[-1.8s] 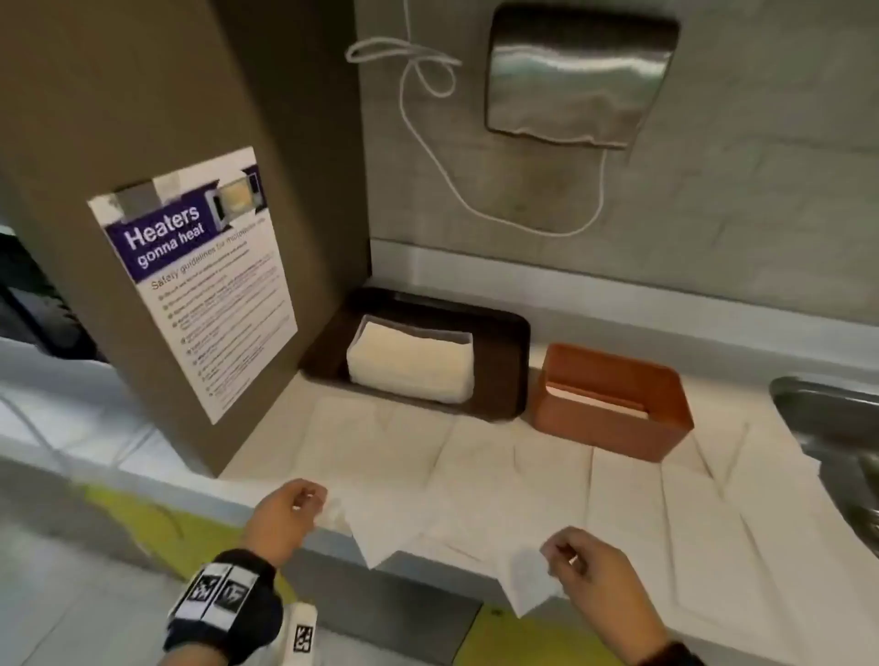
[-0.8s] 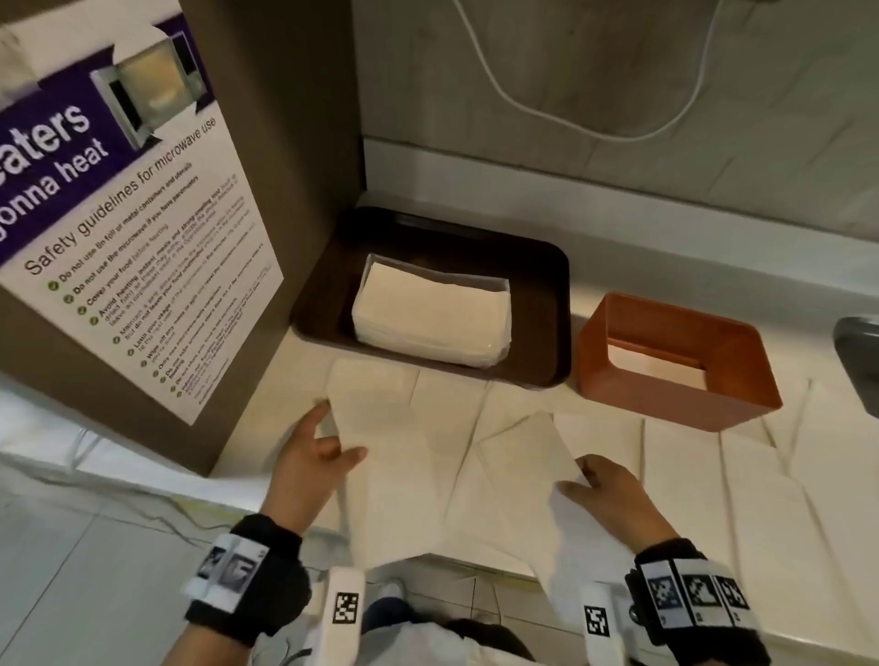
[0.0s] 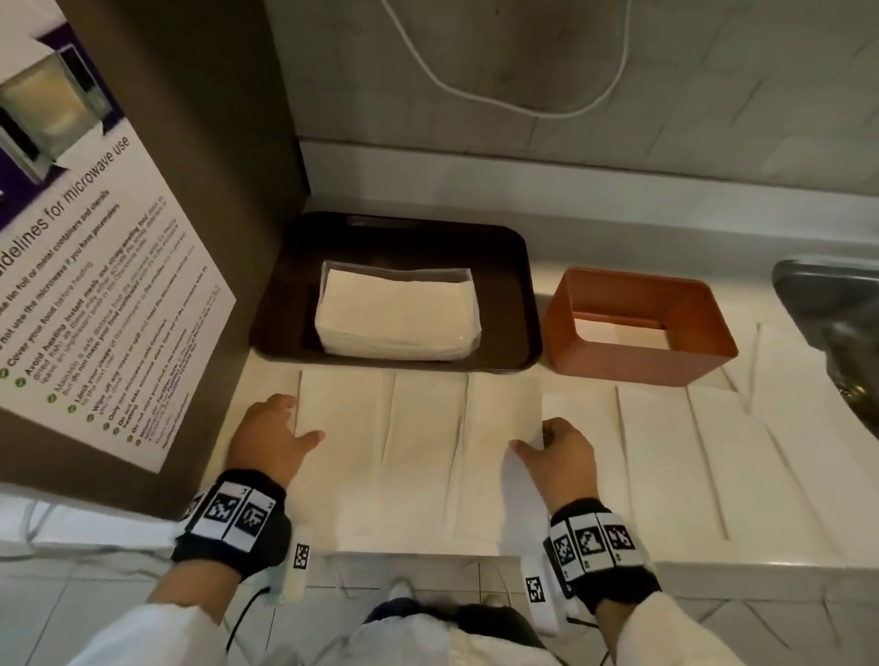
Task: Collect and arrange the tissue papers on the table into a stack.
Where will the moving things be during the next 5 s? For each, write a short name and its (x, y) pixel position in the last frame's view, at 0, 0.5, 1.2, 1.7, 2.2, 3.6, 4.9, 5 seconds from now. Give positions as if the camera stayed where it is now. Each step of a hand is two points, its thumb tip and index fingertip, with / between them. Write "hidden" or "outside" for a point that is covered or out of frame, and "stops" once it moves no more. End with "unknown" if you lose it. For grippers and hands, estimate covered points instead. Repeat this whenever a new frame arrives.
white tissue paper stack: (339, 460) (357, 437) (424, 458) (529, 441) (590, 472) (772, 449) (728, 461) (735, 461)
white tissue paper stack: (503, 460) (494, 460) (604, 437) (671, 470) (677, 473) outside (800, 383) (809, 384)
left hand: (324, 434)/(294, 404) (338, 421)/(342, 401) (413, 441)/(391, 421) (536, 430)/(515, 409) (593, 468)/(544, 440) (760, 443)/(753, 410) (734, 460)/(689, 413) (737, 458)/(707, 423)
right hand: (516, 439)/(534, 443) (504, 446)/(527, 439) (638, 432)/(636, 427) (698, 456)/(698, 458) (688, 462)/(698, 455) outside (813, 388)/(819, 385) (817, 384)/(822, 383)

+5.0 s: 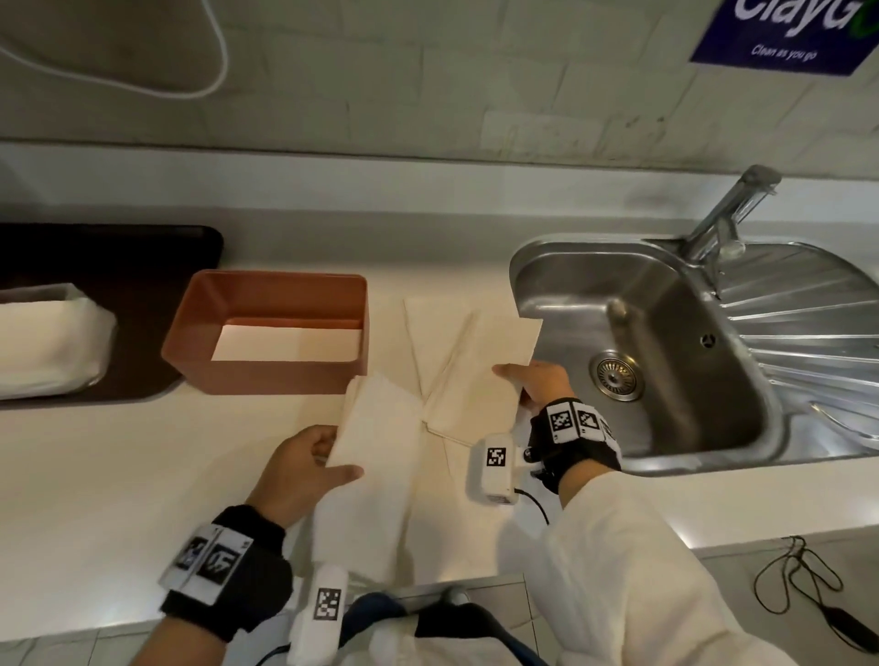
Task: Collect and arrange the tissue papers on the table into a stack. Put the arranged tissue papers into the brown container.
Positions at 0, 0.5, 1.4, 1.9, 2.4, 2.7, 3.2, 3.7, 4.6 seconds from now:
white tissue paper stack: (372, 474) (481, 301) (459, 333) (469, 286) (346, 362) (285, 397) (192, 263) (204, 256) (256, 272)
white tissue paper stack: (483, 376) (614, 412) (504, 485) (474, 476) (471, 486) (471, 474) (340, 192) hidden hidden
left hand: (359, 473)/(347, 434) (467, 312)/(461, 296) (448, 352)/(424, 341) (453, 296)/(444, 274) (334, 376)/(333, 328) (260, 394)/(270, 353) (152, 266)/(133, 185) (176, 239)/(168, 210) (226, 268)/(229, 242)
right hand: (494, 374)/(503, 372) (630, 387)/(632, 371) (516, 465)/(533, 464) (488, 474)/(512, 457) (482, 481)/(512, 442) (490, 448)/(492, 439) (343, 206)/(349, 169) (228, 252)/(230, 226) (267, 296)/(285, 250)

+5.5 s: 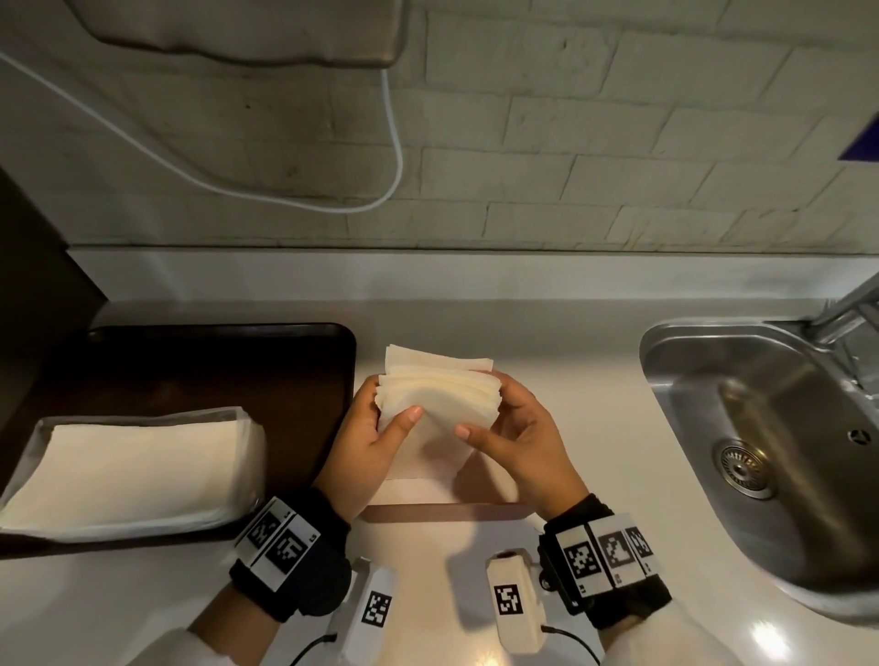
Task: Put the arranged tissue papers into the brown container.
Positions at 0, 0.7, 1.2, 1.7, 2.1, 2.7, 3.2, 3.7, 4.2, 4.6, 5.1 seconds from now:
white tissue paper stack: (437, 409) (441, 426) (451, 434) (451, 431) (438, 398) (475, 383) (449, 405) (460, 412) (459, 412) (445, 410) (449, 424)
left hand: (424, 407)/(412, 376) (405, 439)/(400, 400) (418, 446)/(406, 404) (414, 428)/(411, 394) (407, 391)/(360, 308) (429, 405)/(426, 371) (415, 428)/(405, 385) (435, 436)/(411, 380) (421, 422)/(408, 376) (419, 422)/(404, 380) (403, 426)/(416, 396)
right hand: (454, 429)/(464, 374) (470, 436)/(470, 401) (485, 454)/(461, 425) (469, 441)/(477, 403) (501, 406)/(485, 386) (506, 402)/(553, 354) (465, 431)/(474, 380) (474, 445)/(469, 393) (477, 437)/(502, 370) (490, 441)/(461, 402) (479, 438)/(517, 426)

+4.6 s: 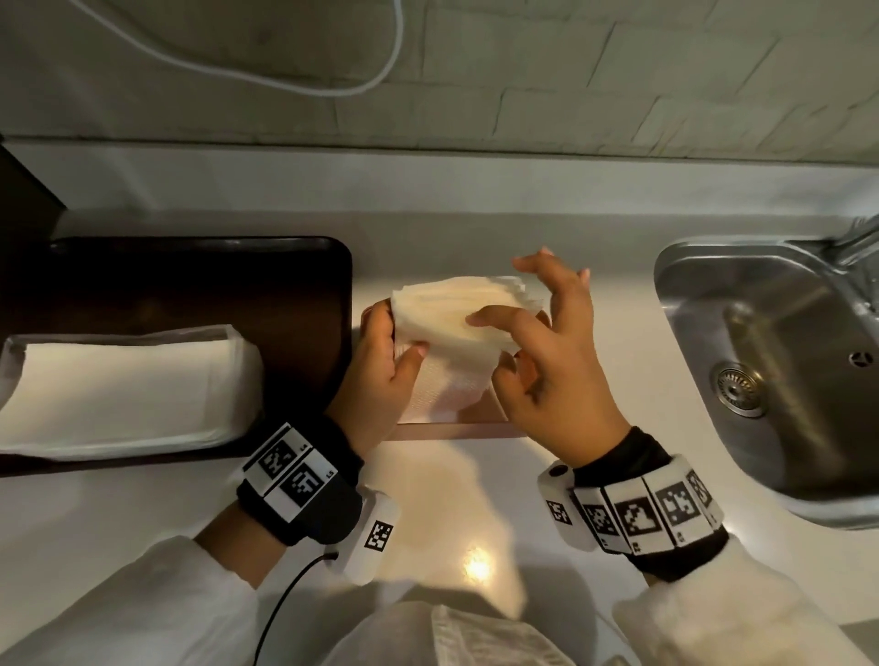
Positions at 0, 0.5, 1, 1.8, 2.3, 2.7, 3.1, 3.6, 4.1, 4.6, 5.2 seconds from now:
white tissue paper stack: (456, 327) (459, 343) (457, 334) (466, 293) (485, 312) (481, 313) (479, 310) (482, 306) (482, 299) (481, 300) (483, 289)
left hand: (427, 340)/(409, 296) (410, 345)/(424, 313) (420, 338)/(415, 292) (501, 330)/(467, 309) (497, 308)/(469, 272) (487, 313)/(466, 269) (476, 298)/(468, 266) (461, 291)/(472, 287) (488, 302)/(478, 263) (468, 298)/(463, 331) (467, 293)/(474, 309)
right hand: (505, 359)/(476, 318) (495, 356)/(534, 345) (481, 335)/(497, 297) (471, 322)/(494, 316) (491, 304)/(478, 319) (503, 296)/(477, 311) (493, 286)/(477, 316) (500, 290)/(488, 321) (505, 283)/(476, 317) (488, 284)/(480, 315) (490, 289)/(477, 320)

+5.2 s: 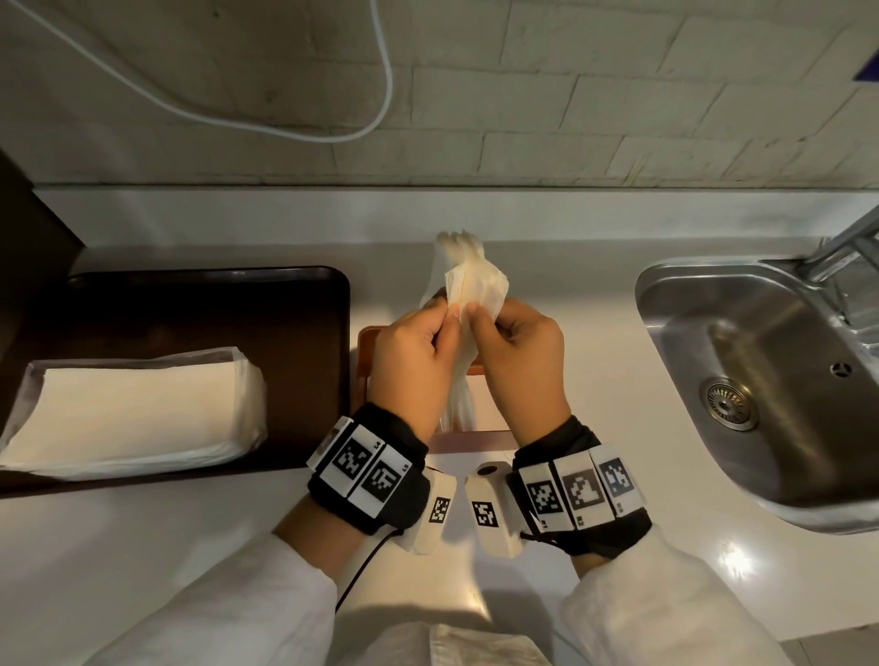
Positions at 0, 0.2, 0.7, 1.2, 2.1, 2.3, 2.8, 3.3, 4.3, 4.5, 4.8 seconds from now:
left hand: (452, 308)/(460, 323) (458, 308)/(462, 330) (464, 308)/(467, 298) (464, 316)/(463, 335) (480, 320)/(471, 305) (476, 323)/(476, 308) (453, 323)/(453, 347) (455, 314)/(458, 332) (436, 314)/(433, 342) (467, 324)/(464, 337) (468, 321)/(465, 340)
right hand: (473, 304)/(462, 334) (471, 300)/(465, 334) (475, 301)/(468, 340) (482, 301)/(472, 336) (505, 282)/(462, 320) (501, 274)/(486, 340) (493, 288)/(494, 343) (492, 288)/(483, 339) (495, 305)/(494, 344) (478, 304)/(477, 338) (476, 307)/(469, 344)

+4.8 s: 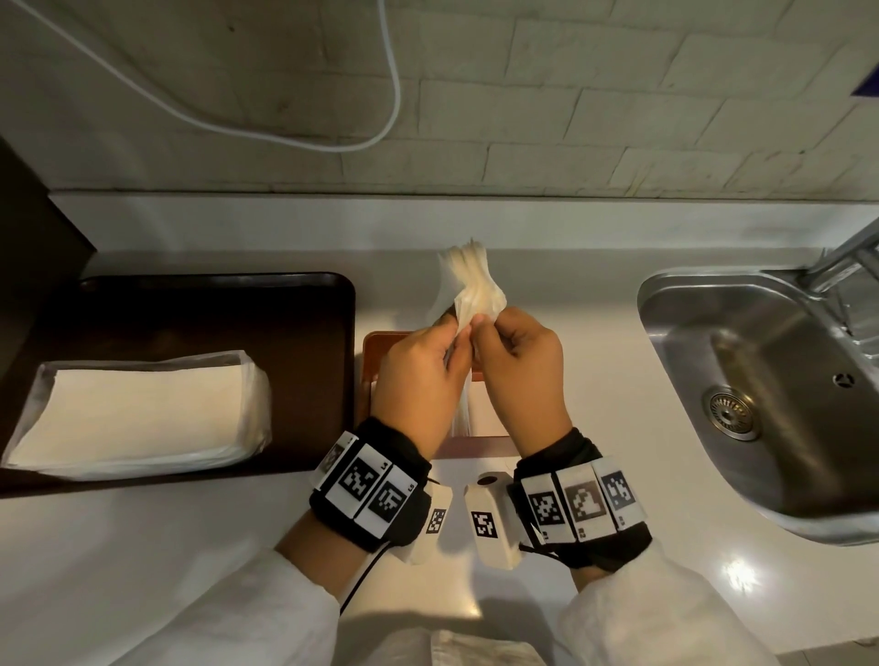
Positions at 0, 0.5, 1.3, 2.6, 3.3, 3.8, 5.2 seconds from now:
white tissue paper stack: (471, 308) (467, 312) (471, 320) (466, 322) (462, 332) (447, 348) (453, 339)
left hand: (473, 328)/(469, 346) (484, 344)/(478, 315) (456, 323)/(451, 356) (450, 324)/(450, 338) (439, 326)/(451, 300) (427, 346)/(412, 296) (432, 334)/(414, 308)
right hand: (481, 313)/(473, 349) (497, 282)/(485, 332) (483, 322)/(475, 332) (488, 315)/(487, 349) (481, 324)/(470, 305) (460, 359)/(464, 315) (463, 355)/(483, 316)

